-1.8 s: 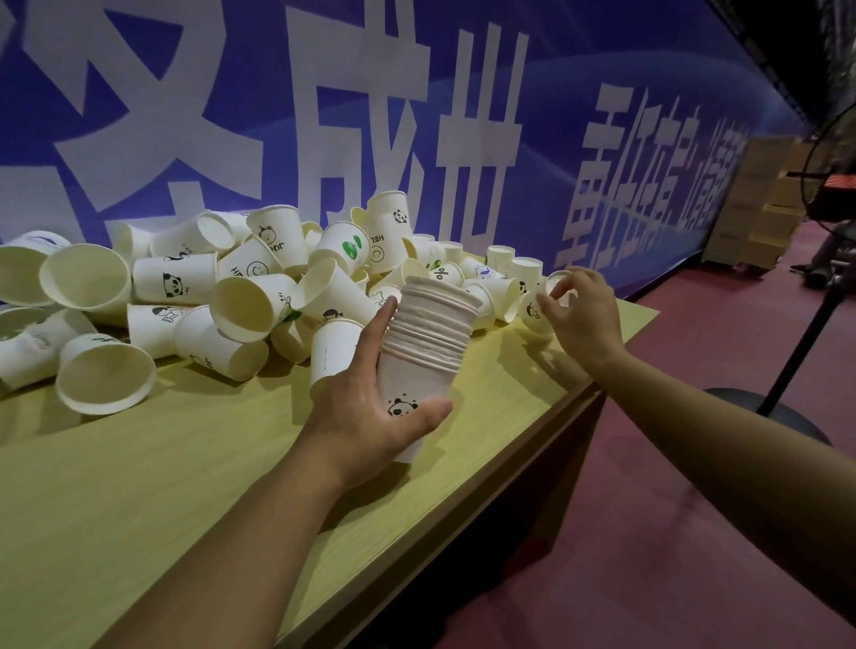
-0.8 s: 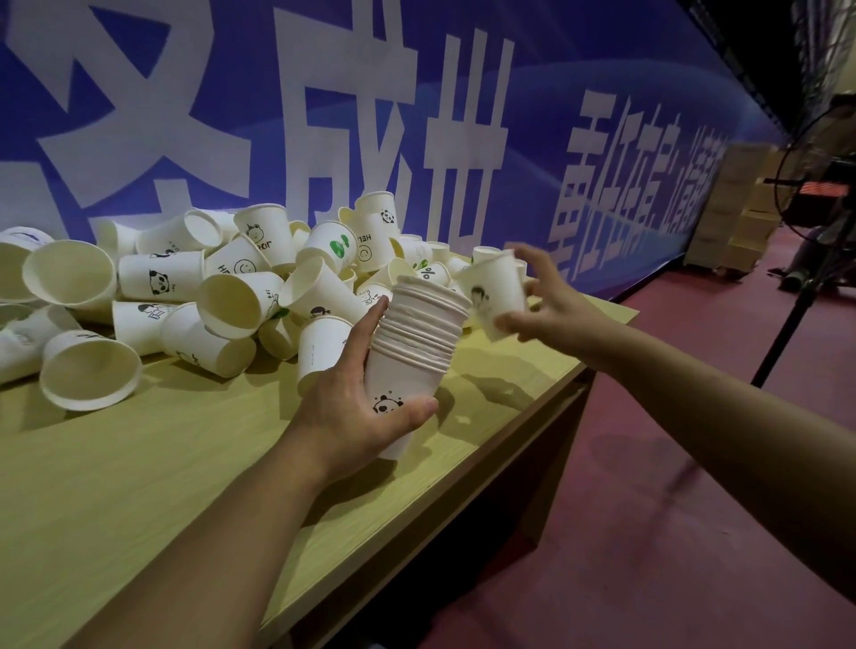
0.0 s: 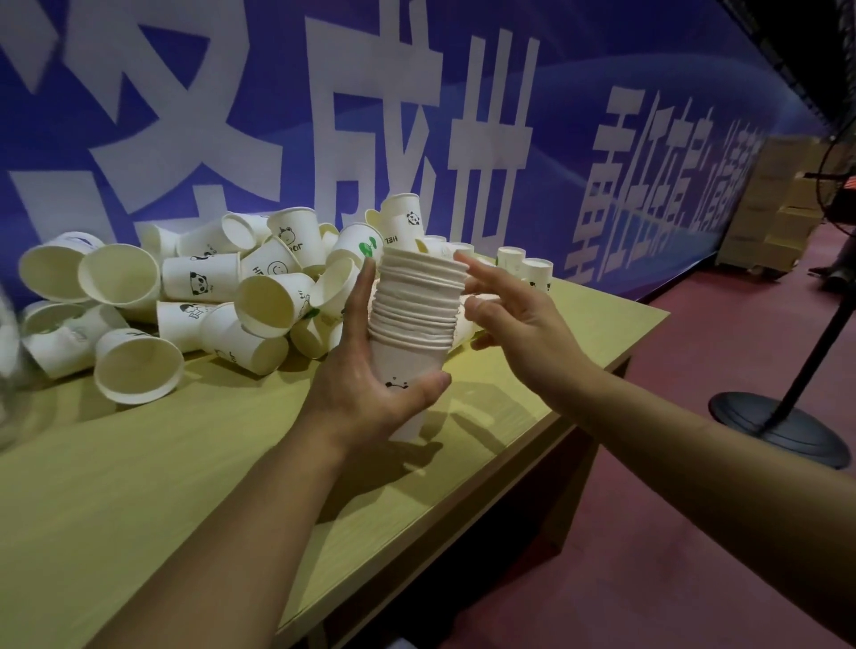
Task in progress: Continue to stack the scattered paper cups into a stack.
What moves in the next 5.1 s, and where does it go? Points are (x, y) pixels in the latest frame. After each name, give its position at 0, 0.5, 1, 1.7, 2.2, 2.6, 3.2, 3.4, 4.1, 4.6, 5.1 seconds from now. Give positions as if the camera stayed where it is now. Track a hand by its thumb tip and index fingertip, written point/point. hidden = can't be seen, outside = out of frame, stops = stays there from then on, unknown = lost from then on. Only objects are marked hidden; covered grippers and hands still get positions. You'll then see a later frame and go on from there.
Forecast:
stack of paper cups with panda print: (412, 341) (263, 364) (251, 386) (284, 398) (251, 383) (229, 378) (284, 391) (258, 379) (276, 381) (309, 393) (298, 385)
white paper cup with dark print: (354, 352) (354, 352) (357, 363) (317, 267) hidden hidden hidden hidden hidden hidden hidden
paper cup with girl print: (334, 288) (334, 288) (334, 288) (334, 288) (334, 288) (332, 377) (322, 253) hidden hidden hidden hidden
paper cup with green leaf print: hidden (436, 320) (436, 320) (436, 320) (436, 320) (436, 320) (436, 320) (436, 320) (437, 341) (349, 236) (323, 278)
left hand: (448, 380)/(365, 253) (313, 386)/(239, 262) (276, 363)/(225, 261) (303, 374)/(274, 278) (261, 353)/(229, 270) (236, 344)/(197, 266) (305, 374)/(272, 277) (275, 356)/(232, 267) (290, 361)/(256, 275) (323, 388)/(302, 286) (308, 376)/(282, 279)
right hand: (469, 294)/(457, 250) (383, 332)/(374, 301) (336, 362)/(363, 313) (344, 288)/(369, 239) (367, 364)/(332, 311) (326, 387)/(306, 332) (331, 262)/(362, 206) (330, 318)/(320, 280) (427, 365)/(415, 317) (372, 260)/(380, 215) (366, 286)/(342, 264)

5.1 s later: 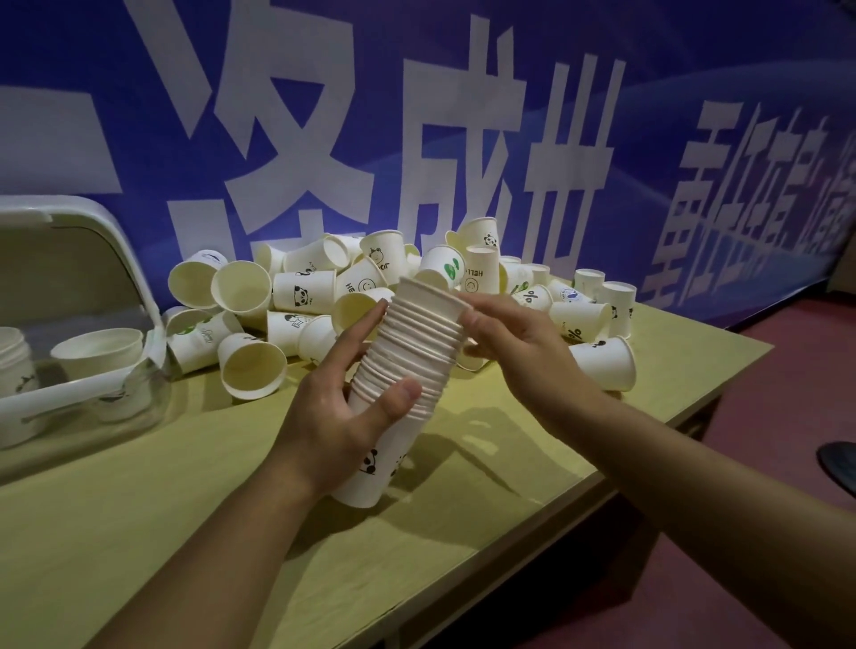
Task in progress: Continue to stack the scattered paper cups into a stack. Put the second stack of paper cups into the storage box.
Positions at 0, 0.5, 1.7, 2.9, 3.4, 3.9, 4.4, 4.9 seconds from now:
stack of paper cups with panda print: (399, 395) (417, 405) (363, 389) outside outside outside outside outside
paper cup with girl print and lettering: (603, 364) (587, 386) (390, 249) hidden hidden hidden hidden outside
left hand: (411, 388)/(387, 298) (421, 393)/(399, 301) (378, 379)/(349, 293) outside outside outside outside outside
right hand: (463, 307)/(441, 286) (548, 398)/(528, 346) (408, 281)/(438, 216) (25, 493)/outside (20, 497)/outside (19, 500)/outside (22, 503)/outside (34, 504)/outside

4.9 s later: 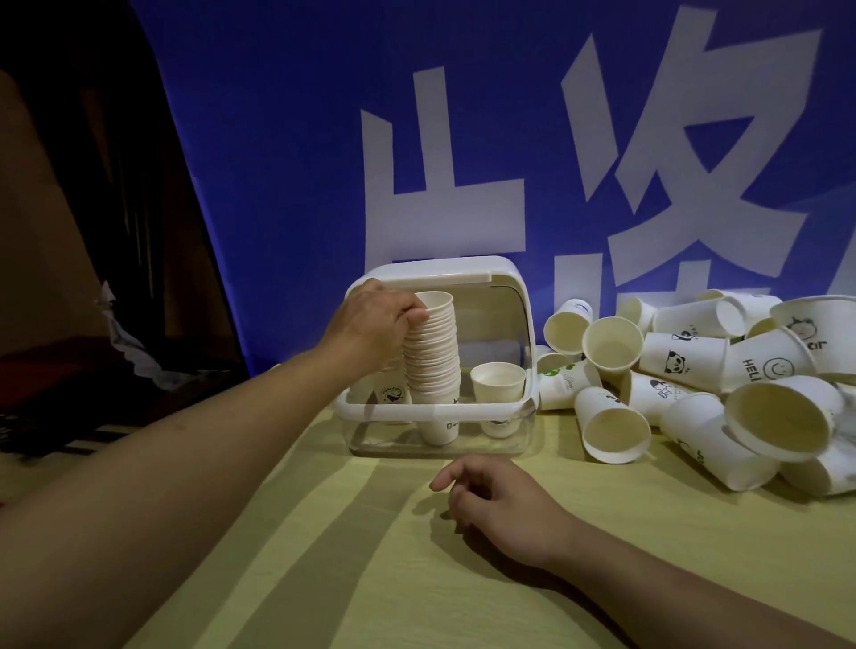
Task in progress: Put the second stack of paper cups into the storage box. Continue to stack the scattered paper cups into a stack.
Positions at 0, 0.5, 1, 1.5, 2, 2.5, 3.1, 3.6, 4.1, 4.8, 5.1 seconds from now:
stack of paper cups with panda print: (433, 361) (433, 361) (433, 361) (433, 361) (434, 364) (441, 341) (439, 336) (442, 336) (441, 344) stops
paper cup with girl print and lettering: (431, 301) (419, 221) (500, 340) (501, 375) (493, 366) stops
paper cup with percent sign: (611, 424) (611, 424) (611, 424) (611, 424) (611, 424) (611, 424) (611, 424) (611, 424) (611, 424) (622, 427) (751, 573)
left hand: (420, 305)/(421, 308) (411, 227)/(403, 212) (505, 340)/(523, 314) (498, 364)/(507, 359) (453, 382)/(394, 308) (468, 359)/(424, 338) (463, 356)/(413, 338) (440, 335)/(415, 331) (605, 529)/(614, 507) (585, 476)/(580, 430) outside/(782, 478)
right hand: (455, 491)/(433, 488) (455, 492)/(432, 490) (457, 498)/(435, 491) (454, 492)/(432, 487) (459, 485)/(439, 484) (459, 480)/(439, 481) (456, 479)/(439, 480) (464, 479)/(443, 482) (646, 450)/(627, 440) (606, 439)/(629, 393) (771, 564)/(791, 458)

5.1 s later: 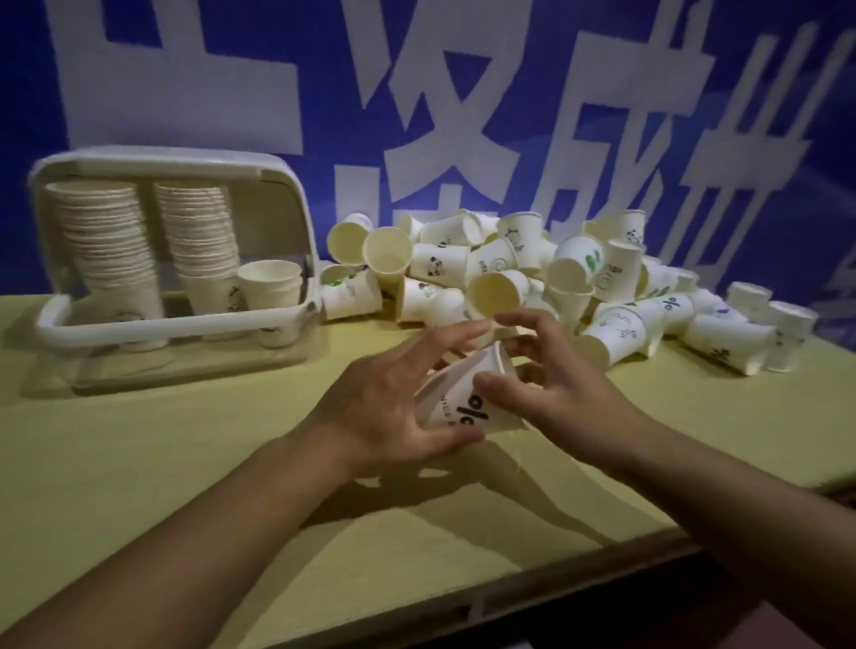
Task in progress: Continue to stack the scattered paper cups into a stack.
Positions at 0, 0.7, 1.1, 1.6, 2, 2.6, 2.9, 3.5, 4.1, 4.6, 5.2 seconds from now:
paper cup with percent sign: (468, 393) (673, 376) (665, 367) (695, 403) (681, 395) (657, 377) (664, 383) (671, 383) (676, 392) (655, 372) (649, 363)
paper cup with percent sign: (729, 344) (729, 344) (726, 351) (742, 303) (721, 324) hidden hidden hidden hidden hidden hidden
paper cup with panda print: (786, 336) (786, 336) (786, 336) (786, 336) (786, 336) (786, 336) (780, 331) (783, 335) (719, 304) hidden hidden
left hand: (483, 433)/(485, 318) (707, 390)/(694, 325) (694, 374)/(683, 312) (726, 409)/(720, 331) (724, 401)/(677, 304) (695, 391)/(673, 325) (699, 403)/(689, 328) (714, 406)/(702, 326) (713, 413)/(691, 300) (702, 384)/(654, 292) (692, 369)/(654, 293)
right hand: (476, 375)/(492, 308) (736, 354)/(738, 317) (697, 351)/(701, 315) (738, 323)/(754, 268) (721, 331)/(769, 264) (725, 359)/(712, 340) (768, 324)/(794, 291) (783, 327)/(794, 320) (741, 323)/(756, 306) (734, 338)/(715, 329) (707, 329)/(712, 296)

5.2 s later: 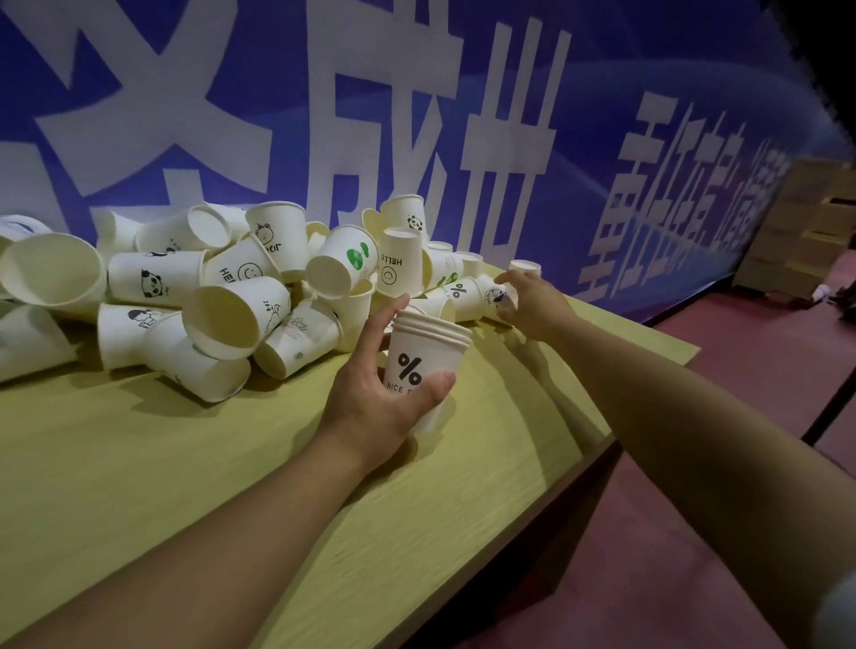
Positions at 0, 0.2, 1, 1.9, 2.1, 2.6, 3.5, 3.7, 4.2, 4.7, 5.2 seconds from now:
paper cup with percent sign: (420, 372) (423, 371) (422, 365) (420, 379) (422, 382) (425, 374) (449, 406) (443, 403) (407, 375) (404, 369) (443, 401)
paper cup with green leaf print: (524, 270) (524, 270) (524, 270) (524, 270) (524, 270) (519, 286) (459, 295) (455, 294) hidden hidden hidden
paper cup with percent sign: (459, 298) (459, 298) (459, 298) (459, 298) (459, 298) (459, 298) hidden hidden hidden (470, 316) (495, 277)
left hand: (454, 375)/(409, 289) (458, 376)/(410, 289) (448, 376)/(409, 288) (456, 380)/(397, 280) (456, 383)/(414, 308) (450, 374)/(408, 295) (474, 424)/(449, 333) (483, 412)/(431, 305) (444, 377)/(385, 284) (439, 369)/(384, 291) (469, 416)/(443, 308)
right hand: (496, 311)/(497, 278) (502, 321)/(507, 271) (484, 294)/(497, 276) (471, 326)/(451, 308) (497, 305)/(481, 305) (529, 280)/(537, 264) (472, 323)/(484, 271) (464, 305)/(501, 225) (469, 297)/(445, 294) (453, 325)/(458, 291) (492, 288)/(503, 222)

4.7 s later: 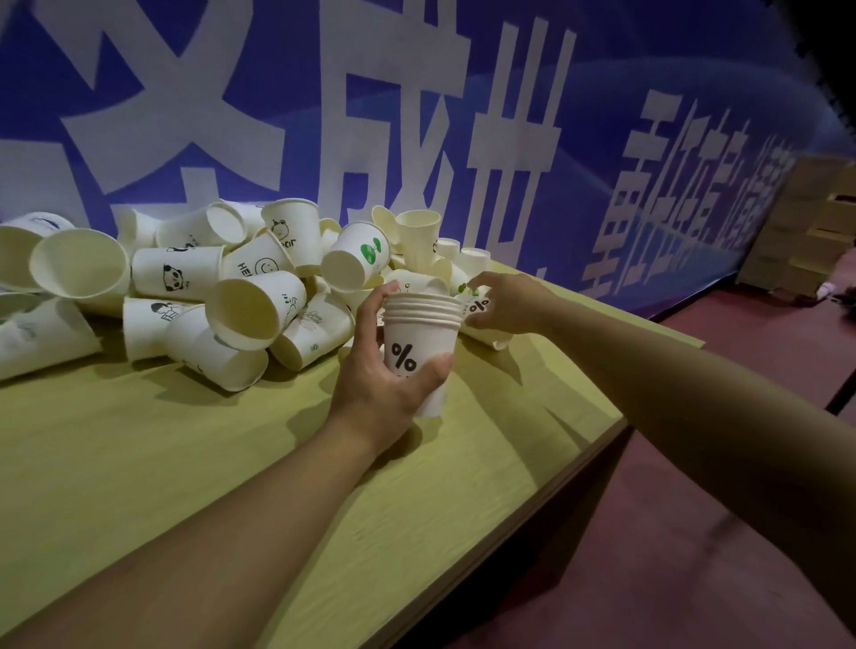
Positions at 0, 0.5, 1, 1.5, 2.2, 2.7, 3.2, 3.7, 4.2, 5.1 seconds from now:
paper cup with percent sign: (419, 357) (458, 387) (451, 382) (429, 364) (421, 354) (461, 385) (422, 359) (335, 366) (370, 378) (331, 354)
paper cup with percent sign: (479, 309) (505, 269) (468, 279) hidden hidden hidden hidden hidden hidden hidden
paper cup with green leaf print: (490, 336) (490, 336) (490, 336) (490, 336) (492, 303) hidden hidden hidden hidden hidden
white paper cup with dark print: hidden hidden hidden hidden hidden hidden hidden (420, 324) (461, 288) hidden
left hand: (453, 357)/(398, 283) (483, 401)/(457, 299) (481, 389)/(434, 282) (459, 363)/(405, 275) (451, 355)/(397, 273) (491, 405)/(454, 291) (454, 363)/(396, 262) (371, 377)/(298, 269) (404, 412)/(343, 279) (362, 380)/(290, 263)
right hand: (461, 319)/(466, 286) (502, 280)/(513, 216) (480, 302)/(502, 242) (508, 313)/(486, 273) (477, 334)/(476, 286) (490, 280)/(513, 216) (476, 298)/(456, 281) (409, 347)/(420, 292) (484, 260)/(492, 225) (418, 260)/(387, 262)

